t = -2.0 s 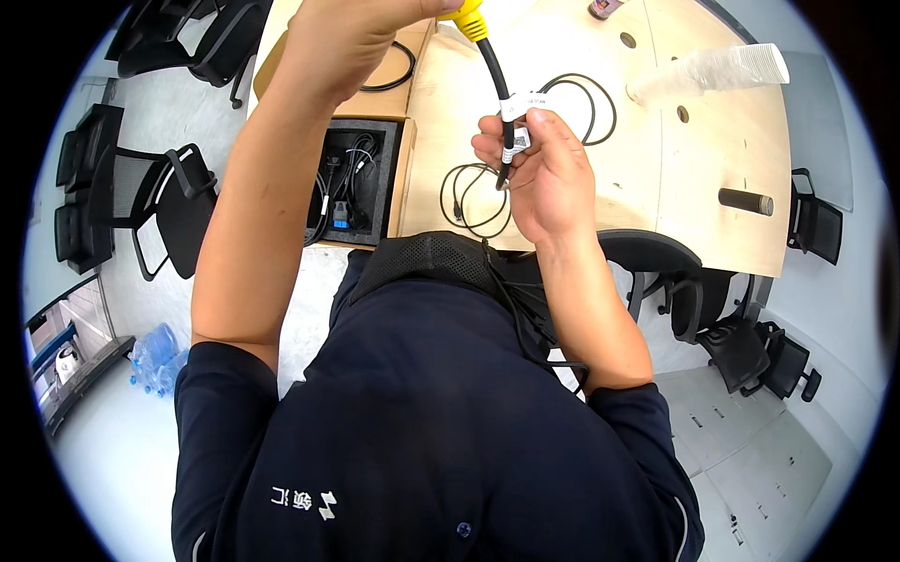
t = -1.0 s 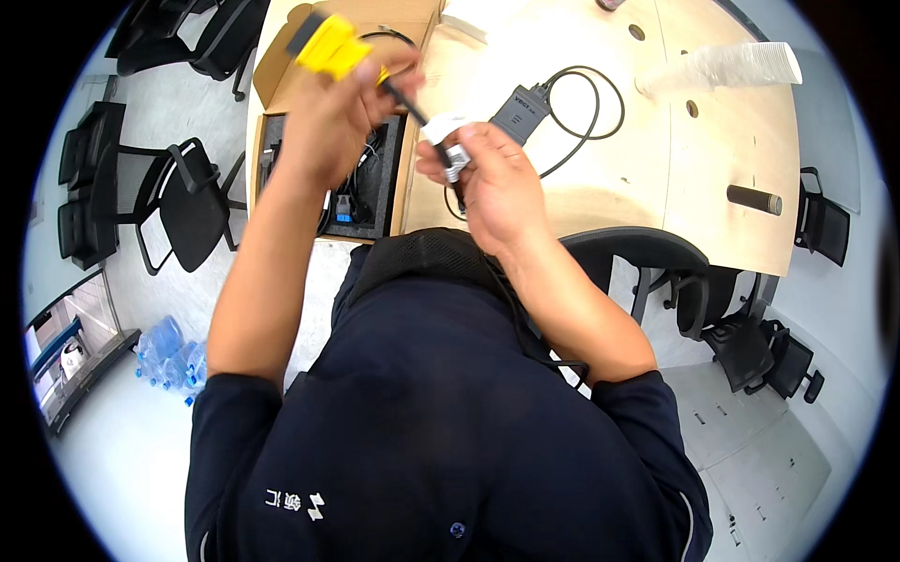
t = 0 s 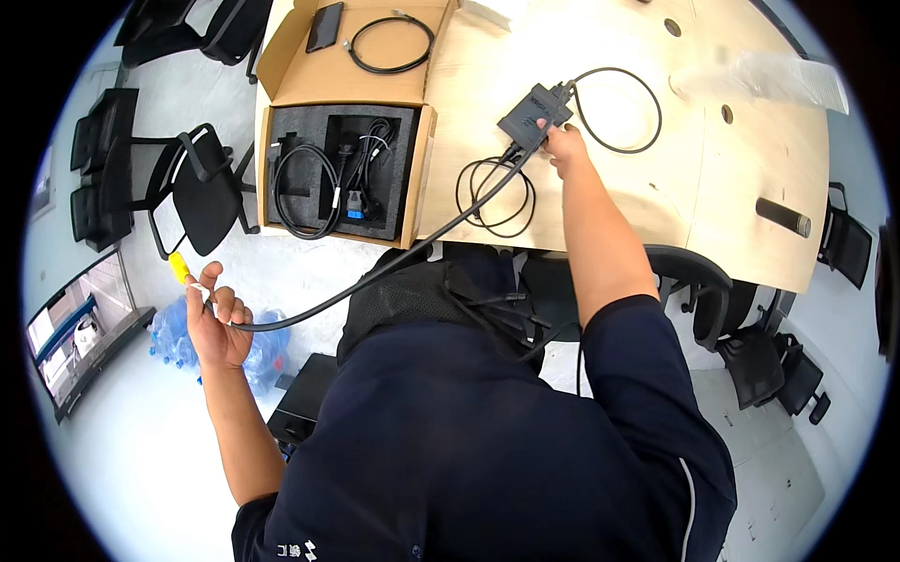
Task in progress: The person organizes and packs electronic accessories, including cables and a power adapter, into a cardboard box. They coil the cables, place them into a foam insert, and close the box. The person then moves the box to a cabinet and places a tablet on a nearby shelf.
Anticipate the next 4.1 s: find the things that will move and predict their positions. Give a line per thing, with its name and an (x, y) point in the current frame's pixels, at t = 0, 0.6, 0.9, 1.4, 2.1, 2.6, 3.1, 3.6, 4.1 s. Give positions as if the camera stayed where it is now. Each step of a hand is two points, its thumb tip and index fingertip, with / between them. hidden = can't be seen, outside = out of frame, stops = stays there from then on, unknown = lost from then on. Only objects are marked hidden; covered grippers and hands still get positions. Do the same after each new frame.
thick black cable with yellow connector: (401, 259) (400, 162) (434, 167) (336, 172) (376, 157) (300, 144) (294, 158) (329, 184) (238, 180)
dark gray adapter module: (534, 117) (492, 152) (303, 252) (109, 262) (85, 255) (106, 228) (86, 237) (186, 193) (246, 210)
thin black USB cable: (495, 194) (505, 199) (505, 201) (449, 226) (435, 210) (423, 180) (396, 193) (407, 184) hidden
left hand: (188, 278)/(217, 261) (192, 217)/(214, 204) (266, 177)/(270, 179) (280, 171)/(288, 147) (317, 178)/(303, 176) (263, 143)/(281, 116) (225, 132)/(231, 118) (263, 140)/(258, 125) (294, 253)/(289, 235)
right hand: (541, 119)/(559, 124) (572, 126)/(575, 106) (610, 155)/(617, 119) (415, 125)/(441, 85) (362, 161)/(345, 126) (340, 171)/(312, 140) (431, 139)/(421, 102) (472, 167)/(477, 121) (436, 179)/(444, 148)

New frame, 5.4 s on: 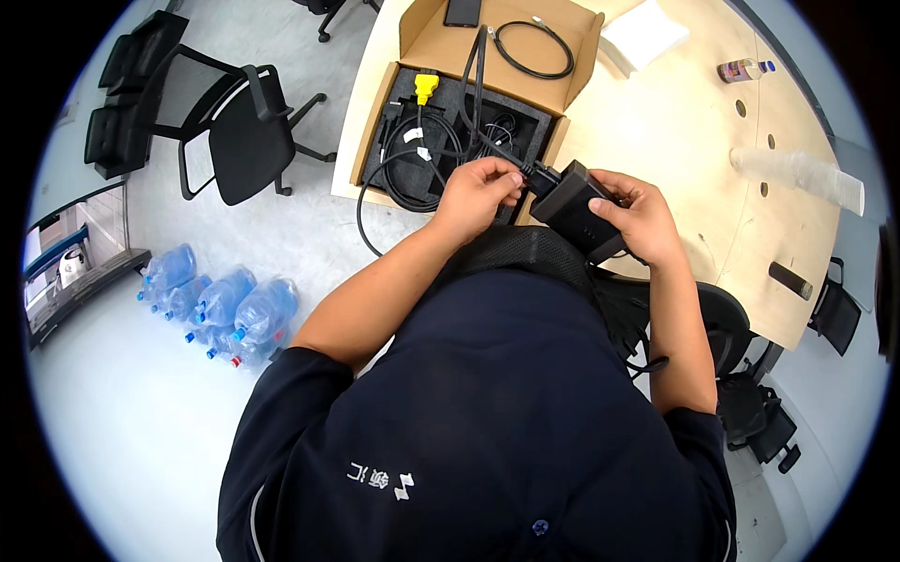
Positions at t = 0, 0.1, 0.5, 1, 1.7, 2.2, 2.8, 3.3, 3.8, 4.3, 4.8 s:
thick black cable with yellow connector: (433, 148) (431, 146) (424, 146) (421, 142) (424, 140) (422, 143) (428, 151) (441, 158) (466, 160) (465, 154) (463, 153)
dark gray adapter module: (581, 211) (578, 210) (567, 208) (559, 204) (558, 203) (560, 207) (577, 218) (601, 236) (608, 240) (607, 236) (600, 233)
left hand: (519, 173)/(522, 176) (515, 174)/(518, 177) (502, 173)/(504, 178) (495, 168)/(499, 172) (492, 161)/(494, 168) (499, 169)/(498, 173) (515, 185)/(514, 188) (543, 205)/(542, 209) (548, 211)/(549, 212) (548, 202)/(547, 209) (541, 217)/(546, 202)
right hand: (592, 204)/(589, 176) (589, 201)/(586, 174) (578, 199)/(574, 172) (571, 194)/(568, 168) (568, 193)/(566, 167) (571, 194)/(568, 171) (588, 208)/(584, 184) (612, 227)/(606, 203) (620, 232)/(612, 207) (619, 226)/(612, 202) (609, 234)/(603, 204)

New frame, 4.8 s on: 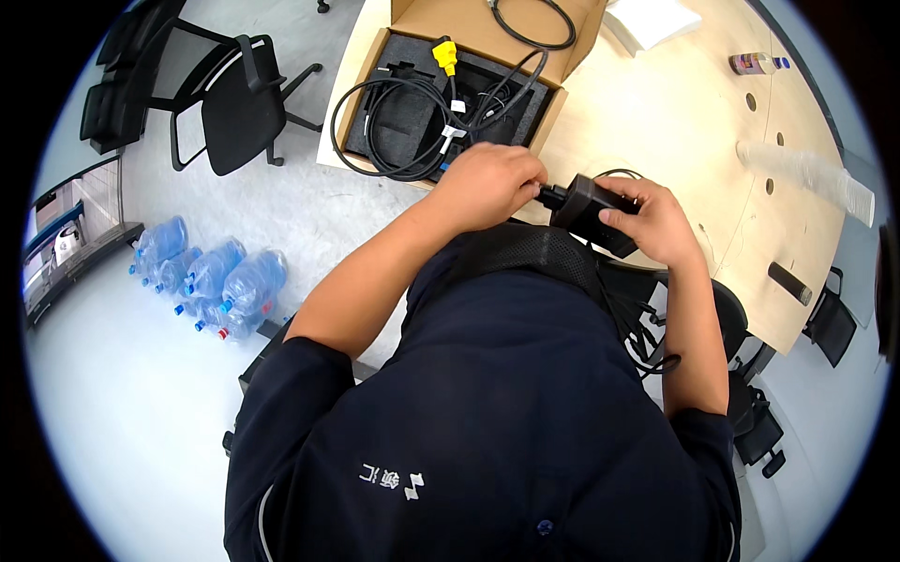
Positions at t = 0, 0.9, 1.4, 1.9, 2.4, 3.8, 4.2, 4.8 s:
dark gray adapter module: (596, 215) (591, 221) (598, 225) (597, 231) (593, 233) (596, 236) (598, 228) (591, 220)
thin black USB cable: (619, 174) (628, 180) (643, 185) (641, 188) (638, 190) (638, 192) (637, 187) (632, 180)
left hand: (532, 194)/(538, 177) (534, 205)/(531, 198) (540, 206)/(530, 198) (529, 203)/(527, 195) (529, 206)/(527, 198) (534, 209)/(531, 199) (537, 203)/(531, 195) (539, 217)/(544, 192)
right hand: (606, 216)/(601, 184) (599, 230)/(594, 197) (599, 230)/(595, 197) (597, 232)/(593, 198) (594, 234)/(590, 201) (596, 235)/(593, 202) (599, 229)/(595, 197) (593, 219)/(591, 186)

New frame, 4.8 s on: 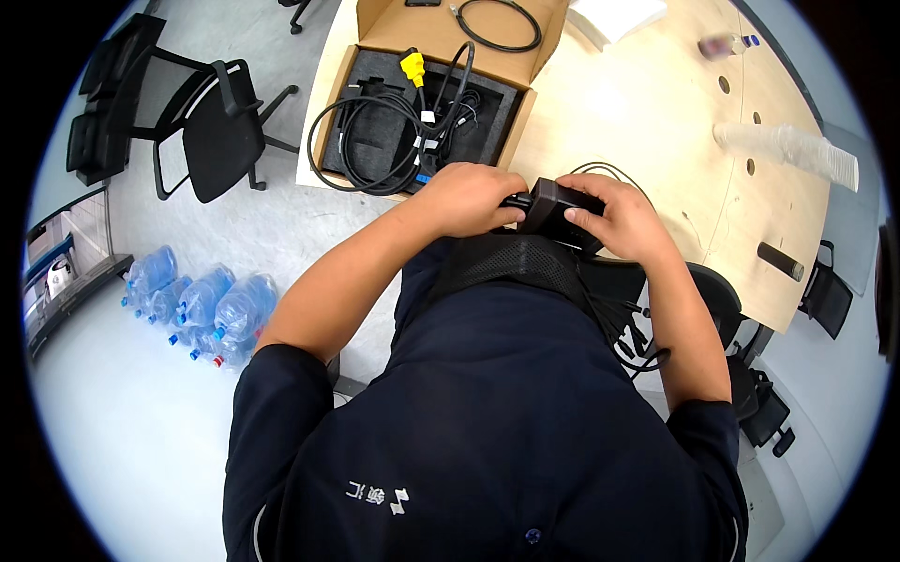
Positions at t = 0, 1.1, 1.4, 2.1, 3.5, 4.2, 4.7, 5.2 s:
thick black cable with yellow connector: (419, 128) (420, 121) (420, 122) (382, 110) (367, 119) (549, 127) (608, 115) (695, 173)
dark gray adapter module: (562, 212) (549, 203) (547, 205) (597, 139) (595, 132) stops
thin black USB cable: (602, 169) (605, 168) (603, 168) (596, 201) (609, 192) stops
coiled black cable with black connectors and white labels: (381, 145) (381, 145) (381, 145) (381, 145) (381, 145) (384, 135) (383, 135) (378, 107)
left hand: (515, 218)/(518, 193) (506, 215)/(496, 198) (501, 217)/(493, 199) (318, 167)/(306, 144) (330, 136)/(318, 115) (428, 160)/(424, 154) (421, 159)/(407, 154) (415, 132)/(401, 109)
right hand: (569, 215)/(565, 181) (542, 224)/(562, 196) (542, 226)/(560, 198) (590, 126)/(609, 130) (390, 104)/(415, 95) (611, 148)/(594, 158) (708, 154)/(674, 145) (769, 232)/(745, 224)

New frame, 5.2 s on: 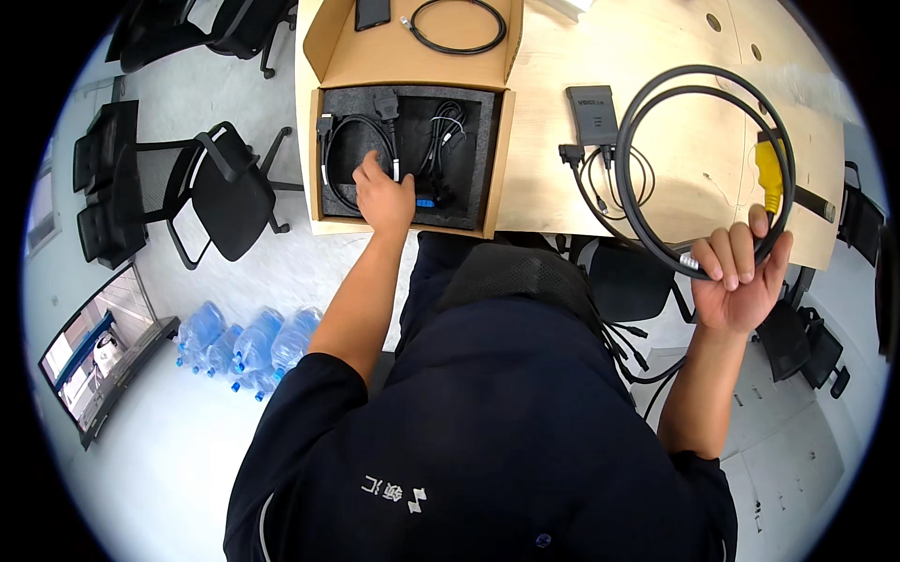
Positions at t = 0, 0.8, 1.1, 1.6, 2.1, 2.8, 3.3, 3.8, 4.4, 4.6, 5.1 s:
thick black cable with yellow connector: (700, 171) (684, 182) (599, 157) (491, 174) (494, 183) (513, 174) (529, 195) (520, 166) (528, 133) (542, 153) (578, 185)
small white twist tie: (454, 125) (454, 122) (582, 167) (549, 187) (515, 209) (510, 195) hidden hidden hidden hidden (515, 196)
left hand: (405, 168)/(384, 150) (468, 120)/(461, 121) (567, 177)/(560, 177) (511, 202)/(522, 208) (482, 216)/(499, 217) (504, 207)/(501, 180) (492, 200)/(510, 187) (500, 183)/(507, 166) (524, 173)/(516, 165) (526, 183)/(511, 174) (498, 185)/(499, 197)
right hand: (790, 230)/(762, 229) (736, 227)/(709, 203) (587, 194)/(579, 162) (526, 211)/(528, 184) (517, 212)/(524, 199) (518, 204)/(532, 181) (515, 206)/(524, 179) (509, 183)/(525, 159) (536, 165)/(539, 132) (536, 162)/(520, 158) (509, 221)/(529, 187)

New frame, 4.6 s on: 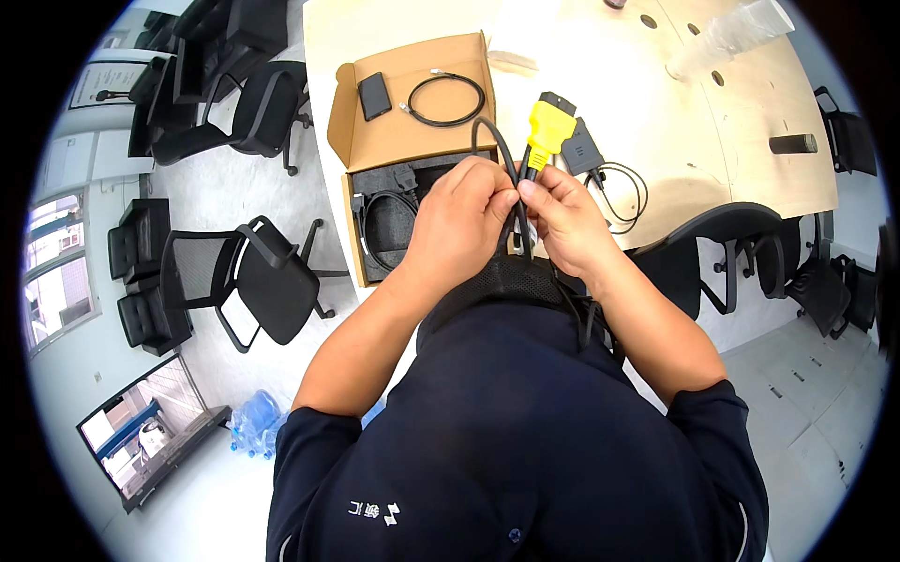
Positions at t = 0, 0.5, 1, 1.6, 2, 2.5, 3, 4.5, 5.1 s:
thick black cable with yellow connector: (520, 171) (554, 187) (545, 164) (537, 161) (541, 165) (534, 162) (505, 164) (323, 324) (321, 262)
small white twist tie: (454, 180) (454, 180) hidden hidden hidden hidden hidden (438, 187) (383, 217)
left hand: (514, 194)/(501, 190) (498, 204)/(501, 214) (491, 208)/(494, 198) (491, 206)/(490, 190) (495, 203)/(492, 190) (495, 203)/(498, 195) (472, 232)/(470, 221) (324, 346)/(334, 337) (326, 285)/(333, 258)
right hand: (519, 179)/(510, 183) (513, 230)/(518, 198) (515, 208)/(522, 176) (516, 203)/(518, 172) (516, 202)/(522, 172) (524, 193)/(527, 162) (573, 125)/(528, 110) (442, 187)/(448, 179) (393, 220)/(401, 221)

